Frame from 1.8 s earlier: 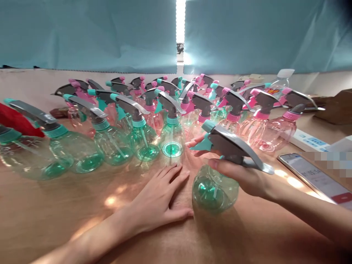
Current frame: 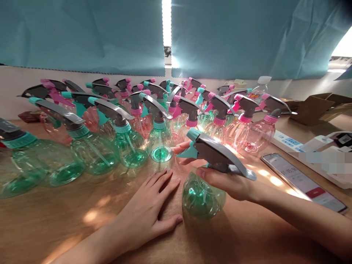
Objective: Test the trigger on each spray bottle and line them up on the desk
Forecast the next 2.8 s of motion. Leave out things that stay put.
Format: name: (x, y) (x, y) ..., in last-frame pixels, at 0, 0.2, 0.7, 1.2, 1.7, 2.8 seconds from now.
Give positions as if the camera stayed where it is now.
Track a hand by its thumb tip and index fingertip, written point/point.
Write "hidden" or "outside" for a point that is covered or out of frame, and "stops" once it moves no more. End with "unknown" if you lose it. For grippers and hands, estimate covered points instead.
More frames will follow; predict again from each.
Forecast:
right hand: (195, 171)/(169, 150) (195, 170)/(168, 152) (196, 166)/(173, 144) (195, 167)/(174, 147) (196, 167)/(174, 147) (203, 175)/(171, 154)

